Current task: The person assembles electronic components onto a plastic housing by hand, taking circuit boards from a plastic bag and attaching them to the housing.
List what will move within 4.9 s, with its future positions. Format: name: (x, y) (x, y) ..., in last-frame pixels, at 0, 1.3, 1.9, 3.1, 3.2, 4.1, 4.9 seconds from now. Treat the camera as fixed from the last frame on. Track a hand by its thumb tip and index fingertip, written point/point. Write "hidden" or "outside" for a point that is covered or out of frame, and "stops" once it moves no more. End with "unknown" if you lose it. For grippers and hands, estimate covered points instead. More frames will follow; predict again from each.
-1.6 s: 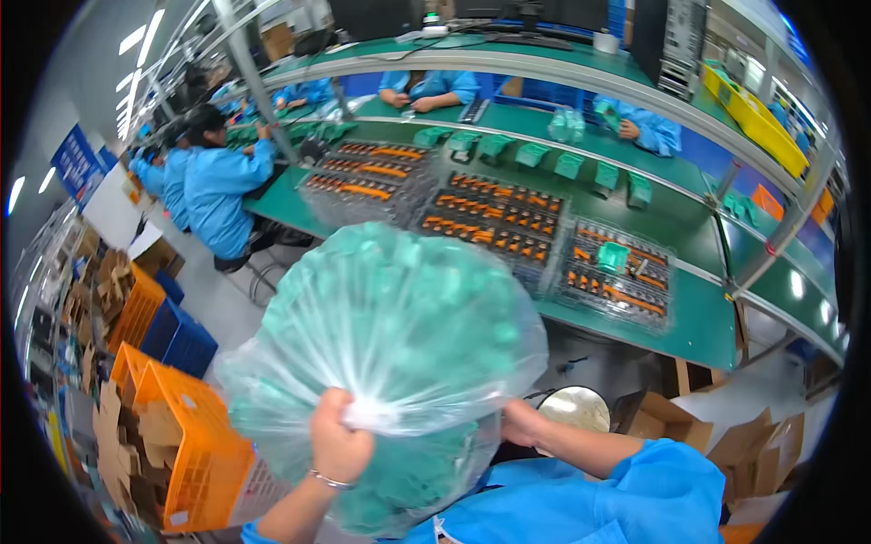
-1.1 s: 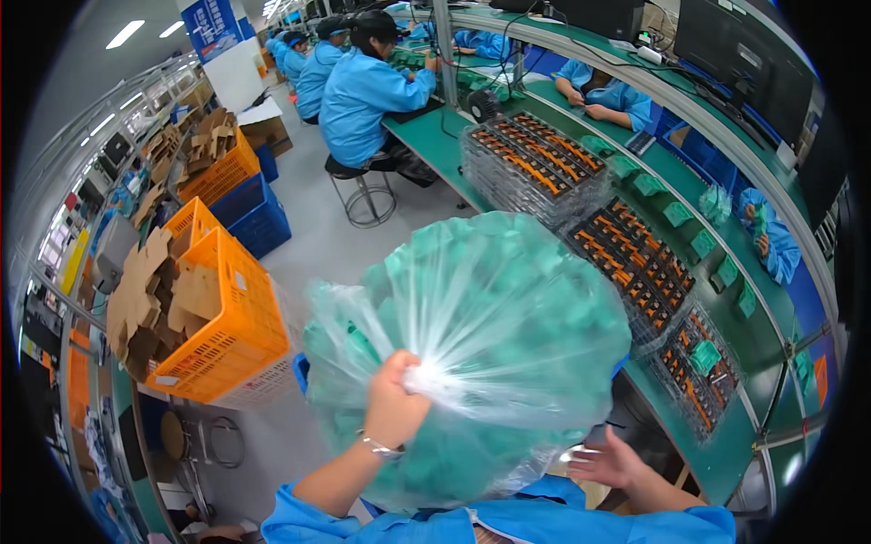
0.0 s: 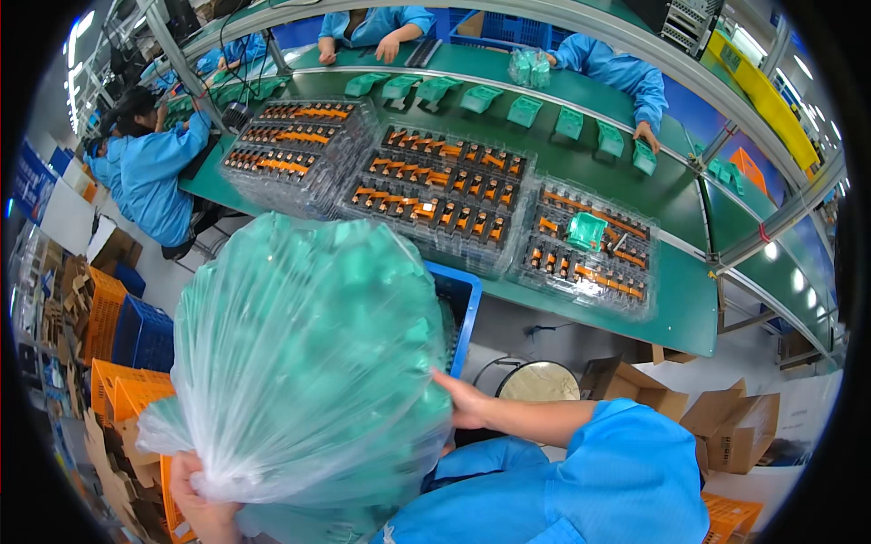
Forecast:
clear plastic bag of green housings: (310, 374) (273, 422) (265, 418) (292, 400) (287, 394) (304, 354) (272, 410)
left hand: (240, 488)/(209, 473) (252, 423)/(249, 405) (248, 426)/(253, 404) (132, 395)/(140, 391) (122, 378)/(128, 368) (99, 449)/(99, 430) (254, 439)/(229, 399)
right hand: (429, 372)/(408, 385) (281, 415)/(267, 393) (278, 427)/(252, 400) (486, 350)/(487, 333) (481, 380)/(477, 368) (408, 406)/(381, 413) (265, 421)/(247, 405)

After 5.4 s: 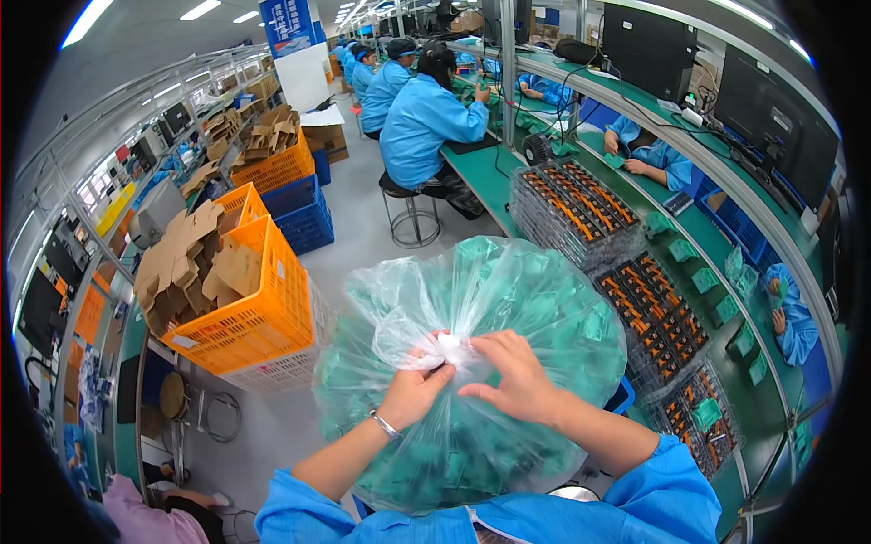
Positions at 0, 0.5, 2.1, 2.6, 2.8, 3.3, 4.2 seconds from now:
left hand: (453, 367)/(455, 343) (460, 371)/(456, 349) (446, 386)/(445, 374) (450, 415)/(447, 408) (444, 415)/(447, 406) (446, 416)/(454, 411) (432, 391)/(423, 387)
right hand: (473, 364)/(476, 350) (477, 334)/(484, 310) (464, 437)/(449, 423) (510, 375)/(499, 376) (514, 360)/(521, 339) (462, 399)/(468, 390) (459, 397)/(460, 365)

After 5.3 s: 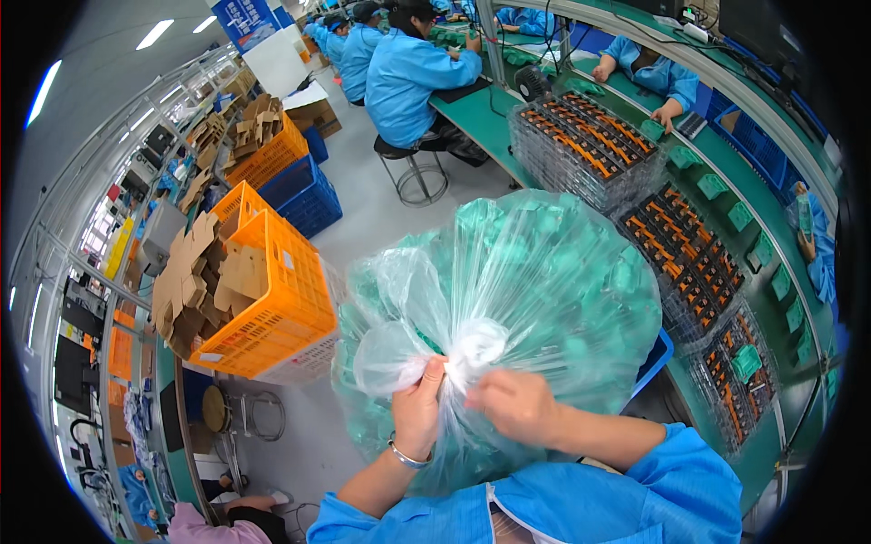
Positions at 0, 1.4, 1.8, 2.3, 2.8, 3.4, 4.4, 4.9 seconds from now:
clear plastic bag of green housings: (493, 329) (519, 346) (536, 341) (554, 320) (583, 294) (566, 285) (548, 322) (546, 325)
left hand: (433, 363)/(443, 362) (413, 324)/(403, 275) (500, 417)/(510, 406) (555, 373)/(582, 360) (582, 334)/(602, 334) (578, 373)/(580, 362) (516, 407)/(513, 391) (486, 376)/(504, 355)
right hand: (475, 405)/(478, 396) (552, 423)/(553, 407) (588, 407)/(601, 384) (593, 395)/(598, 393) (605, 349)/(605, 340) (613, 360)/(611, 357) (555, 434)/(565, 422) (605, 454)/(611, 451)

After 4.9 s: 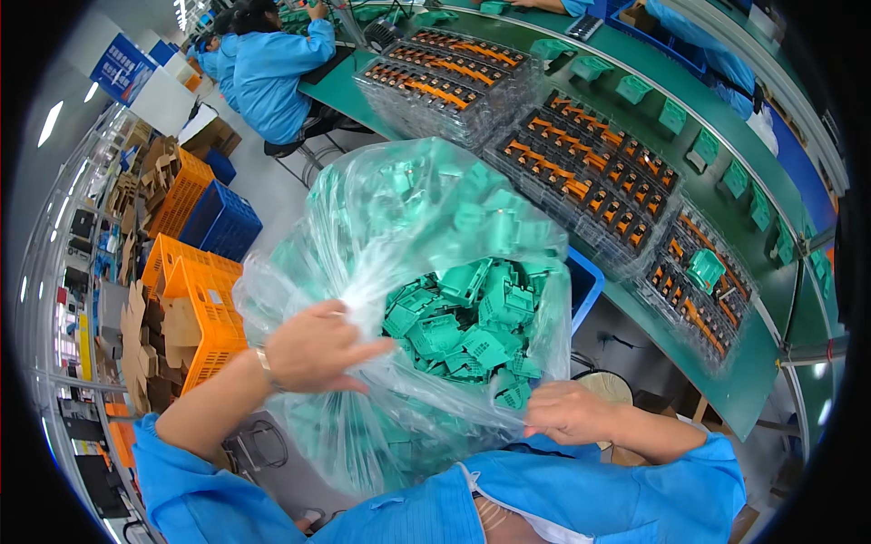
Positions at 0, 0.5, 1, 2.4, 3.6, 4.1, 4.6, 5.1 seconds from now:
clear plastic bag of green housings: (408, 306) (405, 310) (409, 310) (409, 315) (411, 322) (412, 324) (407, 326) (410, 317)
left hand: (361, 377)/(369, 353) (411, 450)/(419, 448) (390, 470)/(405, 465) (411, 464)/(421, 453) (318, 485)/(329, 493) (338, 478)/(346, 467) (360, 401)/(360, 370) (347, 278)/(356, 255)
right hand: (528, 430)/(536, 425) (448, 455)/(440, 442) (517, 467)/(515, 464) (467, 471)/(469, 443) (495, 492)/(502, 486) (469, 484)/(464, 464) (504, 467)/(492, 428) (506, 238)/(503, 236)

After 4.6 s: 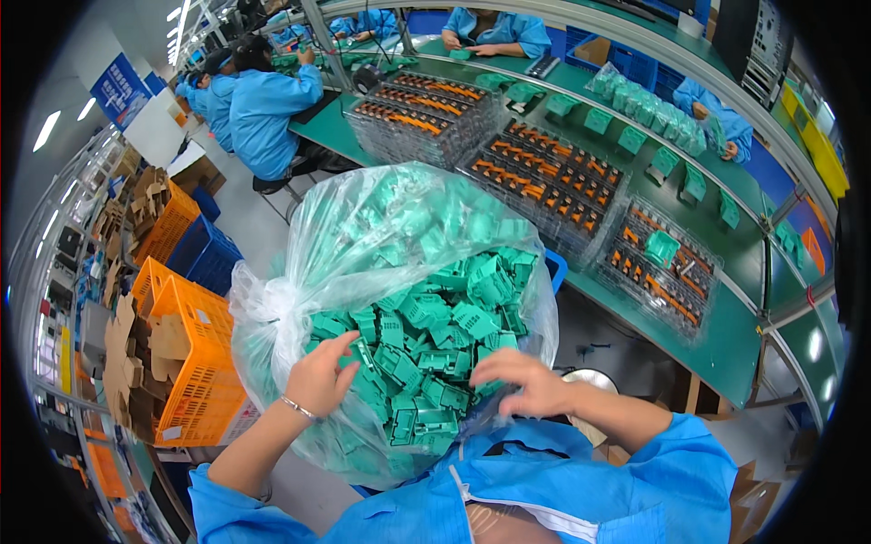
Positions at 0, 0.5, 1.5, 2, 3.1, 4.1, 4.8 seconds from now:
clear plastic bag of green housings: (395, 320) (396, 318) (397, 301) (412, 302) (454, 310) stops
left hand: (354, 371)/(355, 338) (343, 267)/(352, 246) (345, 318)/(336, 270) (335, 304)/(329, 262) (700, 311)/(713, 290) (591, 327)/(589, 322) (625, 354)/(621, 350)
right hand: (496, 414)/(479, 382) (477, 230)/(474, 228) (461, 225)/(461, 206) (547, 380)/(539, 373) (625, 373)/(630, 366) (630, 351)/(632, 343) (621, 399)/(618, 398)

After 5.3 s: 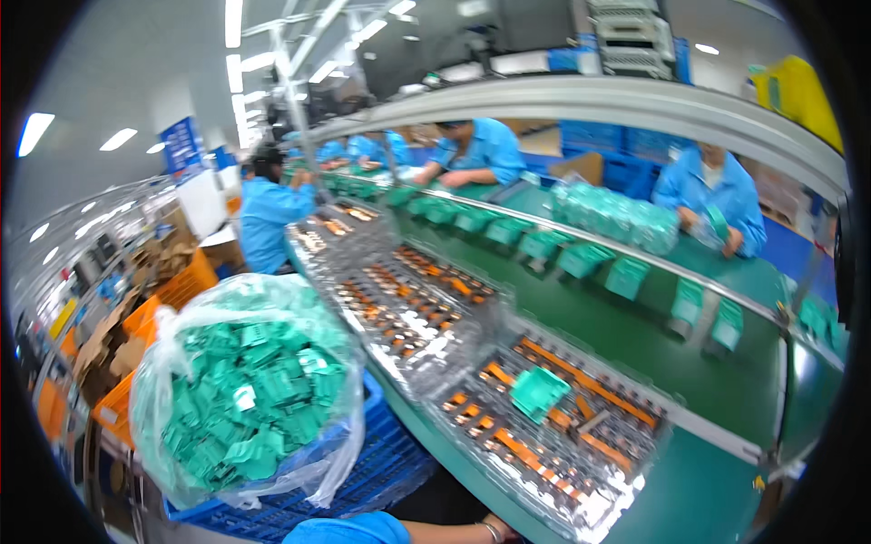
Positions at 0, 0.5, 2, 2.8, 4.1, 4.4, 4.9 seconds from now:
small blue strap: hidden outside (416, 479) (417, 460) (434, 468) (436, 464) (450, 464)
left hand: (528, 509)/(526, 506) (493, 528)/(501, 527) (397, 476)/(408, 463) (403, 475)/(402, 469) (433, 490)/(434, 482) (428, 491)/(425, 480) (430, 496)/(429, 490)
right hand: outside outside (447, 448)/(428, 450) (464, 443)/(450, 444) (441, 481)/(430, 475) (446, 476)/(434, 463) (435, 480)/(436, 463)

